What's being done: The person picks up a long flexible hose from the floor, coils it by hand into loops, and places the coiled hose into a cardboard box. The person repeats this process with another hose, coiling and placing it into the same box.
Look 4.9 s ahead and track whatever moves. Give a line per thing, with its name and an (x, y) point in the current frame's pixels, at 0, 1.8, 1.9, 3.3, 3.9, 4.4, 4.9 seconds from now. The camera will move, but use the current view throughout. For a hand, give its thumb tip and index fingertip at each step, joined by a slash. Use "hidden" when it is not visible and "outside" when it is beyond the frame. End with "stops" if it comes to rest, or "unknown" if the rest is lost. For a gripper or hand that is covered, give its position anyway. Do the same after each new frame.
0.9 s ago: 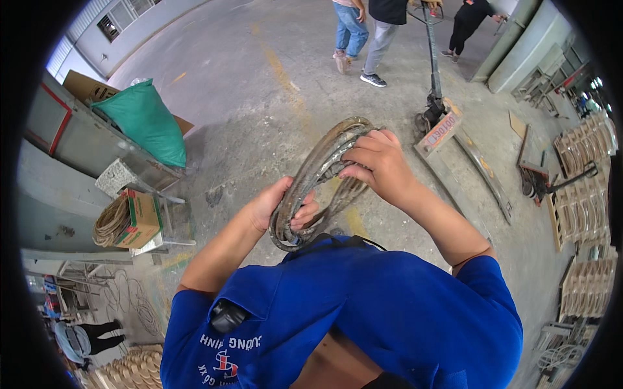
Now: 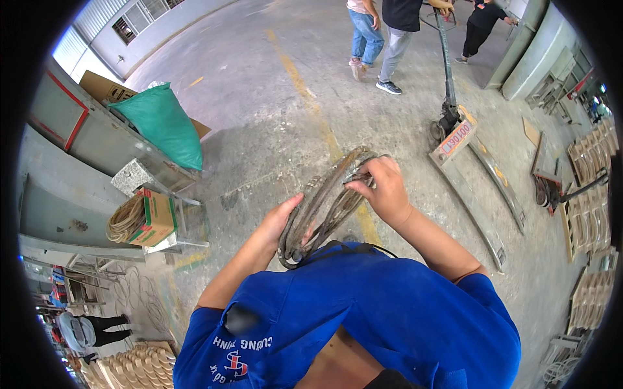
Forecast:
coiled dirty gray-brown hose: (327, 206) (300, 213) (297, 213) (252, 332) (150, 259) (113, 204) (127, 214)
left hand: (296, 193)/(315, 214) (282, 206)/(313, 210) (277, 207)/(309, 211) (254, 321)/(255, 322) (166, 254)/(157, 259) (127, 223)/(122, 211) (136, 233)/(134, 223)
right hand: (350, 186)/(365, 173) (328, 175)/(318, 165) (325, 175)/(315, 165) (151, 267)/(80, 332) (101, 108)/(88, 98) (76, 137)/(64, 137) (64, 148)/(55, 148)

